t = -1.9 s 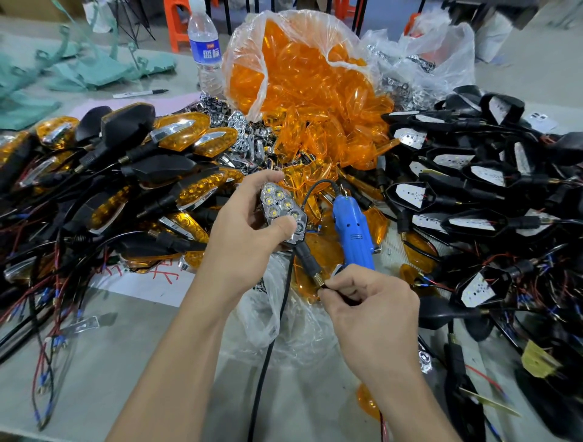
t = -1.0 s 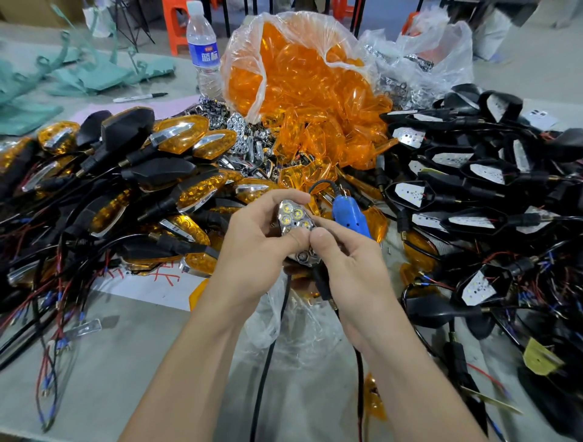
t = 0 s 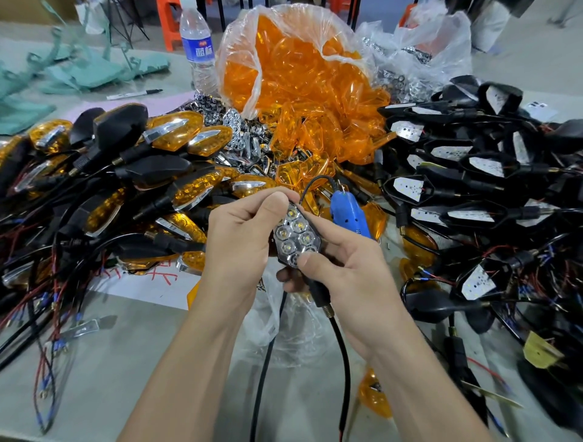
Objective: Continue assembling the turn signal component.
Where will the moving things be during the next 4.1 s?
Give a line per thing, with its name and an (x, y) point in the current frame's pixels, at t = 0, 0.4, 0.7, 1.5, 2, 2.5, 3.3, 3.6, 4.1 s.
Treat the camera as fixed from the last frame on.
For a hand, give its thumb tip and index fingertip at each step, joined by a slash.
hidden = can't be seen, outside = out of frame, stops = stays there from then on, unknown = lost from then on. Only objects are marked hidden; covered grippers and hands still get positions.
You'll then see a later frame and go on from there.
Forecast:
black turn signal housing with LED reflector and cable: (296, 237) (298, 240) (305, 235) (308, 232) (304, 229) (273, 232) (238, 227) (266, 226) (276, 229)
amber lens with chrome strip: hidden hidden hidden hidden hidden (319, 246) (316, 238) (292, 218) (287, 220)
left hand: (281, 195)/(299, 202) (284, 196)/(301, 199) (288, 219)/(297, 184) (295, 221)/(301, 188) (303, 237)/(322, 214) (274, 228)/(283, 220) (240, 220)/(248, 217) (271, 222)/(279, 213) (280, 222)/(294, 207)
right hand: (297, 257)/(290, 208) (293, 260)/(288, 214) (300, 256)/(295, 222) (303, 249)/(299, 214) (298, 252)/(314, 235) (336, 235)/(327, 220) (326, 226)/(328, 228) (280, 227)/(304, 235) (288, 237)/(296, 218)

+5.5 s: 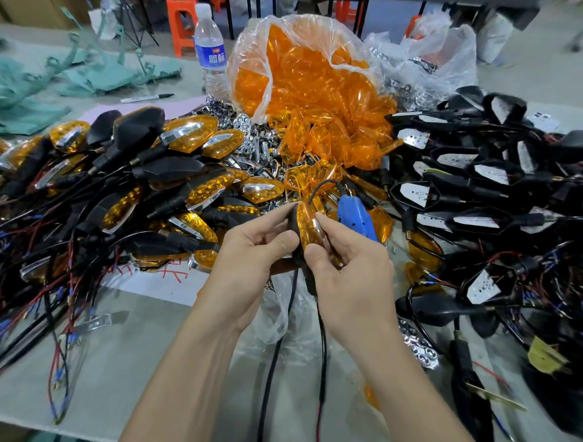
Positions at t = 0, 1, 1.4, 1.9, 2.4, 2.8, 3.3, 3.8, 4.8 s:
black turn signal housing with LED reflector and cable: (301, 242) (308, 241) (313, 230) (316, 230) (321, 227) (329, 228) (324, 232) (322, 231) (343, 234)
amber lens with chrome strip: (312, 231) (299, 230) (302, 228) (303, 240) (311, 236) (318, 233) (338, 217) (342, 230) (350, 223)
left hand: (293, 235)/(305, 207) (278, 210)/(294, 200) (280, 208)/(297, 196) (287, 230)/(298, 206) (278, 209)/(314, 201) (288, 202)/(321, 206) (339, 261)/(337, 179) (351, 262)/(343, 193) (336, 241)/(347, 217)
right hand: (313, 247)/(306, 211) (308, 248)/(301, 213) (312, 249)/(306, 213) (298, 260)/(308, 209) (319, 253)/(325, 204) (317, 247)/(321, 209) (345, 225)/(324, 215) (350, 227)/(337, 200) (358, 242)/(343, 215)

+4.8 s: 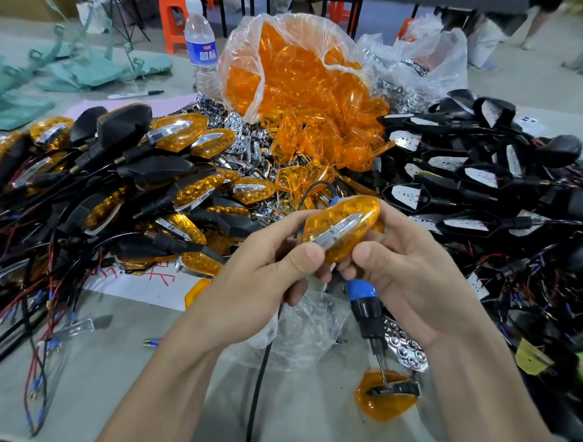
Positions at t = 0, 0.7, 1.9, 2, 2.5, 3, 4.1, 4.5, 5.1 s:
black turn signal housing with LED reflector and cable: (333, 239) (314, 244) (286, 250) (289, 250) (294, 240) (299, 245) (300, 260) (298, 254) (295, 251)
amber lens with chrome strip: (341, 228) (329, 232) (291, 248) (293, 247) (298, 256) (311, 261) (296, 249) (301, 238) (305, 232)
left hand: (326, 246)/(339, 221) (318, 265)/(315, 199) (290, 274)/(292, 222) (296, 272)/(295, 216) (301, 278)/(297, 222) (307, 261)/(313, 219) (314, 275)/(308, 224) (317, 274)/(308, 224) (310, 274)/(312, 218)
right hand: (349, 248)/(334, 219) (342, 239)/(323, 224) (293, 276)/(298, 228) (292, 275)/(300, 227) (301, 278)/(306, 217) (303, 272)/(313, 225) (313, 225)/(305, 237) (308, 250)/(304, 234) (301, 251)/(302, 232)

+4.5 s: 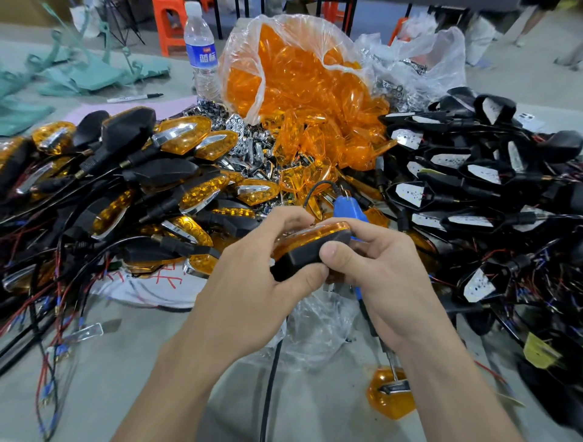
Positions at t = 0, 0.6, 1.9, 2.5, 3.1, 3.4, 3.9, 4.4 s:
black turn signal housing with LED reflector and cable: (308, 252) (305, 249) (307, 243) (309, 240) (298, 235) (206, 225) (227, 246) (235, 243)
amber lens with chrome strip: (310, 236) (315, 230) (302, 248) (304, 249) (295, 220) hidden hidden hidden
left hand: (327, 271)/(317, 223) (321, 272)/(321, 216) (301, 223)/(322, 223) (300, 217)/(323, 204) (307, 244)/(304, 194) (198, 224)/(218, 225) (220, 245)/(238, 250) (228, 244)/(247, 239)
right hand: (318, 247)/(312, 232) (311, 249)/(311, 230) (288, 263)/(271, 232) (300, 244)/(286, 224) (317, 195)/(297, 213) (284, 281)/(274, 290) (276, 278)/(273, 290) (278, 240)/(280, 251)

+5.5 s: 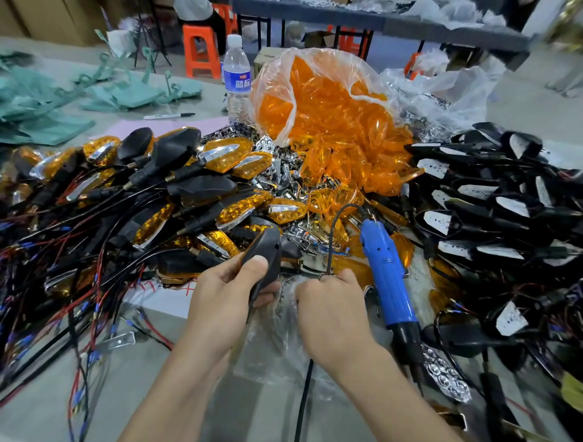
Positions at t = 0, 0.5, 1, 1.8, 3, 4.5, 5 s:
black turn signal housing with LED reflector and cable: (263, 257) (266, 259) (288, 264) (257, 250) (284, 253) (299, 251) (308, 268)
amber lens with chrome strip: hidden hidden (274, 258) hidden (272, 242) hidden (304, 253)
blue electric screwdriver: (388, 278) (388, 278) (388, 278) (388, 278) (388, 278) (462, 233) (521, 270)
small screw: hidden hidden hidden (325, 253) (301, 247) hidden hidden
left hand: (257, 259)/(271, 255) (261, 260)/(275, 256) (287, 264)/(302, 252) (249, 251)/(269, 254) (281, 254)/(298, 238) (294, 249)/(308, 249) (318, 276)/(316, 259)
right hand: (311, 304)/(304, 311) (314, 305)/(311, 313) (325, 261)/(319, 269) (331, 263)/(322, 264) (305, 239)/(306, 252) (404, 249)/(407, 236) (424, 238)/(448, 238)

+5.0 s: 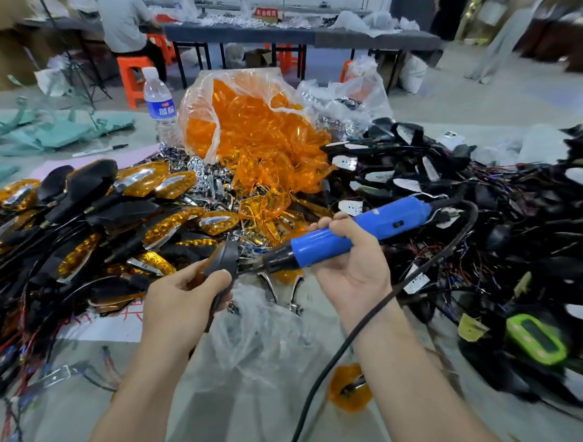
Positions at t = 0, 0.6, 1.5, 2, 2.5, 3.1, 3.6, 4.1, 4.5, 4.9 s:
black turn signal housing with LED reflector and cable: (221, 268) (217, 269) (216, 277) (197, 271) (102, 235) (103, 234) (71, 213) (67, 210) (60, 214) (60, 214)
amber lens with chrome strip: (215, 255) (206, 261) hidden hidden (85, 231) (110, 232) (77, 210) (68, 207) (63, 211) (63, 211)
blue electric screwdriver: (355, 232) (361, 231) (341, 235) (335, 232) (329, 229) (313, 238) (319, 245) (289, 240) stops
plain amber lens: hidden hidden hidden hidden hidden hidden hidden (260, 232) (260, 226) (247, 227)
left hand: (231, 273)/(228, 258) (222, 269)/(218, 249) (222, 272)/(224, 274) (208, 265)/(210, 262) (112, 259)/(99, 221) (106, 254)/(105, 216) (91, 220)/(67, 199) (108, 250)/(61, 207) (221, 248)/(229, 232) (248, 230)/(249, 215)
right hand: (321, 224)/(337, 220) (337, 226)/(349, 210) (297, 260)/(315, 233) unknown

